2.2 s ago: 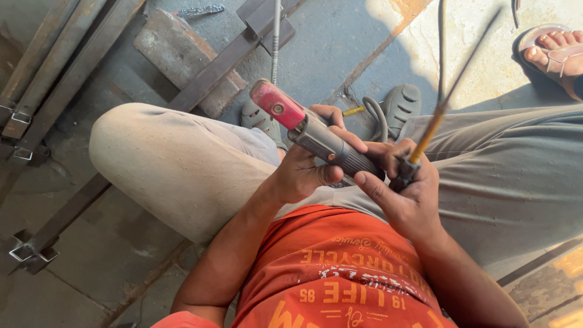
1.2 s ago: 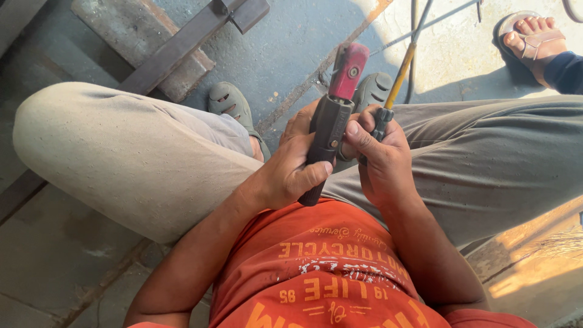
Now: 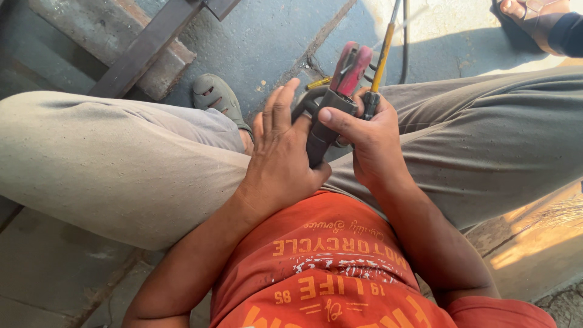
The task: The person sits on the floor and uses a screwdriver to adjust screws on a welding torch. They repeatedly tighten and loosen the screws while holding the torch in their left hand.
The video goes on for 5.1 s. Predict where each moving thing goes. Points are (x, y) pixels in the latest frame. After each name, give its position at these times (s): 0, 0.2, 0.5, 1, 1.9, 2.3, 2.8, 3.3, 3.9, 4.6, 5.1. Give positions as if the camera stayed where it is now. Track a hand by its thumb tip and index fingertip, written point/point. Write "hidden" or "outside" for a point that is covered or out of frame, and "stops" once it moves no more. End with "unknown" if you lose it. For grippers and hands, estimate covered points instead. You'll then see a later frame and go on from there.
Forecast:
black and red welding electrode holder: (333, 108) (338, 100) (342, 96) (351, 109) (340, 78) (352, 81) (350, 77) (351, 79) (346, 74) (352, 80) (348, 88)
long yellow screwdriver with black handle: (383, 58) (409, 55) (422, 58) (454, 114) (430, 19) (459, 31) (443, 31) (442, 32) (437, 25) (433, 22) (440, 42)
left hand: (322, 164)/(316, 109) (320, 140)/(306, 114) (331, 140)/(317, 110) (337, 153)/(327, 126) (340, 127)/(328, 104) (343, 141)/(338, 98) (344, 130)/(332, 97) (347, 141)/(341, 109) (342, 134)/(337, 105) (354, 143)/(347, 110) (343, 154)/(350, 130)
right hand: (330, 111)/(356, 109) (331, 103)/(369, 106) (346, 97)/(379, 107) (371, 131)/(418, 130) (339, 96)/(373, 77) (357, 96)/(376, 74) (359, 99)/(376, 86) (361, 100)/(375, 84) (355, 94)/(382, 87) (376, 77)/(356, 57) (362, 96)/(389, 91)

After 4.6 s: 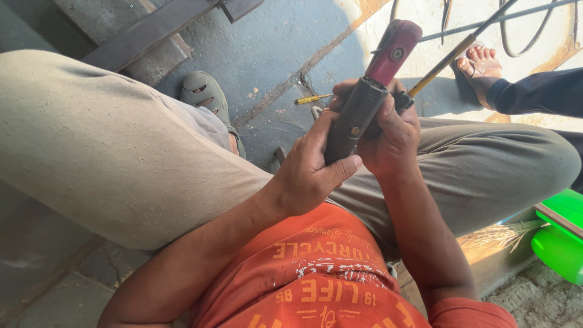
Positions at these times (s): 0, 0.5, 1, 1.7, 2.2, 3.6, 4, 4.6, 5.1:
black and red welding electrode holder: (363, 102) (360, 108) (369, 109) (380, 107) (350, 91) (344, 91) (342, 102) (331, 111) (312, 117)
long yellow screwdriver with black handle: (441, 67) (442, 83) (456, 89) (459, 87) (482, 207) (476, 205) (460, 197) (411, 196) (382, 200)
left hand: (357, 159)/(351, 128) (353, 168)/(358, 147) (356, 169)/(359, 151) (366, 161)/(357, 135) (346, 140)/(328, 114) (336, 141)/(316, 112) (332, 147)/(312, 116) (319, 149)/(303, 114) (306, 150)/(289, 120)
right hand: (388, 104)/(368, 83) (371, 118)/(389, 116) (377, 121)/(397, 125) (386, 102)/(398, 103) (470, 279)/(507, 237) (543, 286)/(544, 254) (506, 239)/(505, 222) (430, 230)/(459, 222) (402, 230)/(418, 219)

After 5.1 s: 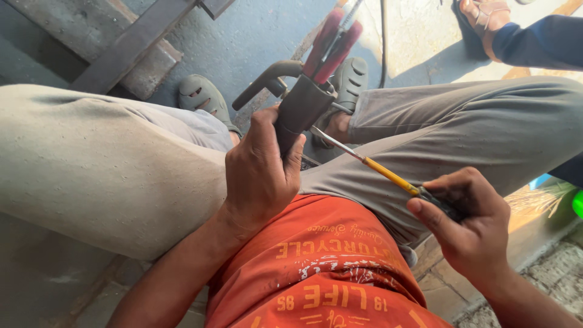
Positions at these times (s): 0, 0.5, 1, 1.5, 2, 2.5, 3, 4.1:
black and red welding electrode holder: (304, 100) (291, 98) (285, 92) (281, 99) (285, 105) (288, 108) (286, 106) (291, 116)
long yellow screwdriver with black handle: (392, 177) (361, 183) (381, 178) (381, 181) (381, 187) stops
left hand: (304, 135)/(281, 107) (287, 133)/(269, 103) (302, 134)/(292, 119) (306, 125)/(289, 112) (298, 130)/(285, 117) (301, 133)/(288, 118) (305, 131)/(289, 115) (292, 141)/(278, 113)
right hand: (417, 204)/(433, 191) (388, 201)/(385, 203) (405, 206)/(426, 193) (408, 214)/(425, 197) (403, 219)/(423, 204) (399, 218)/(419, 207) (400, 219)/(420, 209) (395, 212)/(417, 200)

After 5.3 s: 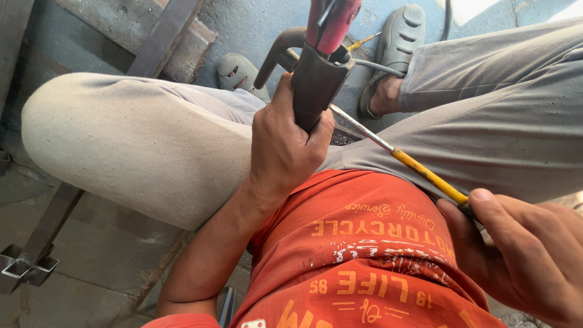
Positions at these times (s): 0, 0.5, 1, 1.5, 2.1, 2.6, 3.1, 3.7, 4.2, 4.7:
black and red welding electrode holder: (320, 75) (314, 67) (308, 77) (311, 74) (274, 42) (347, 57) (324, 56) (318, 66) (322, 62) (332, 83)
long yellow screwdriver with black handle: (430, 176) (408, 156) (410, 174) (426, 172) (461, 146) (395, 46) (385, 50) (370, 55) (395, 48) (383, 60)
left hand: (326, 109)/(311, 82) (313, 99)/(296, 70) (307, 108)/(288, 71) (314, 109)/(290, 68) (315, 95)/(302, 70) (322, 94)/(319, 77) (296, 61)/(296, 85) (290, 83)/(303, 82) (328, 111)/(308, 79) (350, 133)/(333, 86)
right hand: (456, 207)/(483, 191) (439, 181)/(446, 176) (436, 204)/(449, 199) (435, 205)/(458, 203) (447, 165)/(445, 151) (320, 111)/(360, 84) (321, 116)/(355, 96) (320, 122)/(353, 103) (340, 119)/(372, 98) (341, 126)/(367, 108)

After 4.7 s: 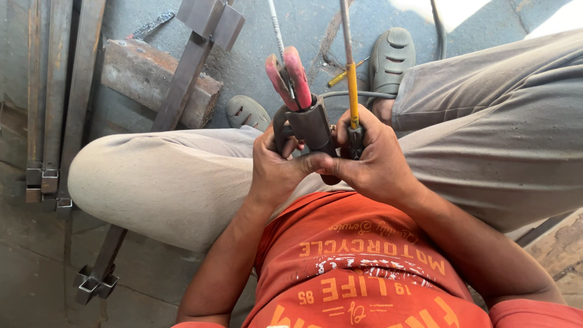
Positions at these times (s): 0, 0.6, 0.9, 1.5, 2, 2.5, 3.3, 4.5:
black and red welding electrode holder: (309, 120) (294, 110) (297, 113) (297, 127) (312, 134) (315, 142) (322, 151) (331, 169)
long yellow screwdriver with black handle: (353, 95) (379, 139) (370, 145) (470, 148) (502, 156) (521, 166) (539, 177) (502, 225)
left hand: (328, 164)/(313, 121) (325, 150)/(311, 121) (331, 139)/(325, 122) (326, 165)/(324, 142) (335, 177)/(332, 153) (333, 188)/(331, 154) (334, 198)/(336, 160) (336, 212)/(337, 168)
right hand: (321, 158)/(344, 139) (320, 170)/(355, 157) (331, 166)/(363, 157) (504, 169)/(529, 152) outside/(577, 158) outside outside (559, 257)/(582, 219)

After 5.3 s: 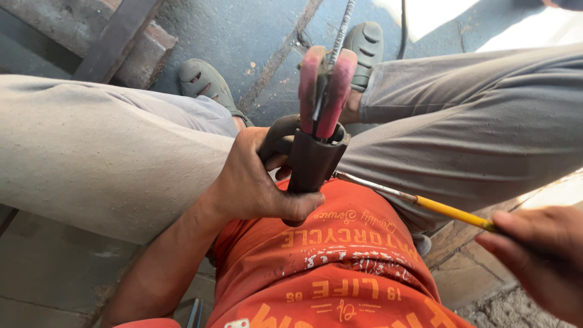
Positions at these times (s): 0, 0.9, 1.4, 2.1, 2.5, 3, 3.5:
black and red welding electrode holder: (315, 153) (306, 160) (313, 159) (283, 111) (292, 88) (284, 104) (282, 111)
long yellow screwdriver with black handle: (454, 213) (435, 215) (431, 214) (433, 184) (343, 120) (342, 131) (338, 142)
left hand: (315, 203)/(322, 148) (307, 206)/(313, 155) (312, 203)/(324, 152) (312, 162)/(304, 130) (266, 127)/(287, 99) (231, 101)/(304, 89) (233, 96)/(285, 91)
right hand: (490, 237)/(498, 211) (459, 245)/(479, 215) (454, 237)/(462, 201) (390, 221)/(407, 184) (321, 162)/(336, 133) (329, 165)/(334, 134) (328, 173)/(334, 140)

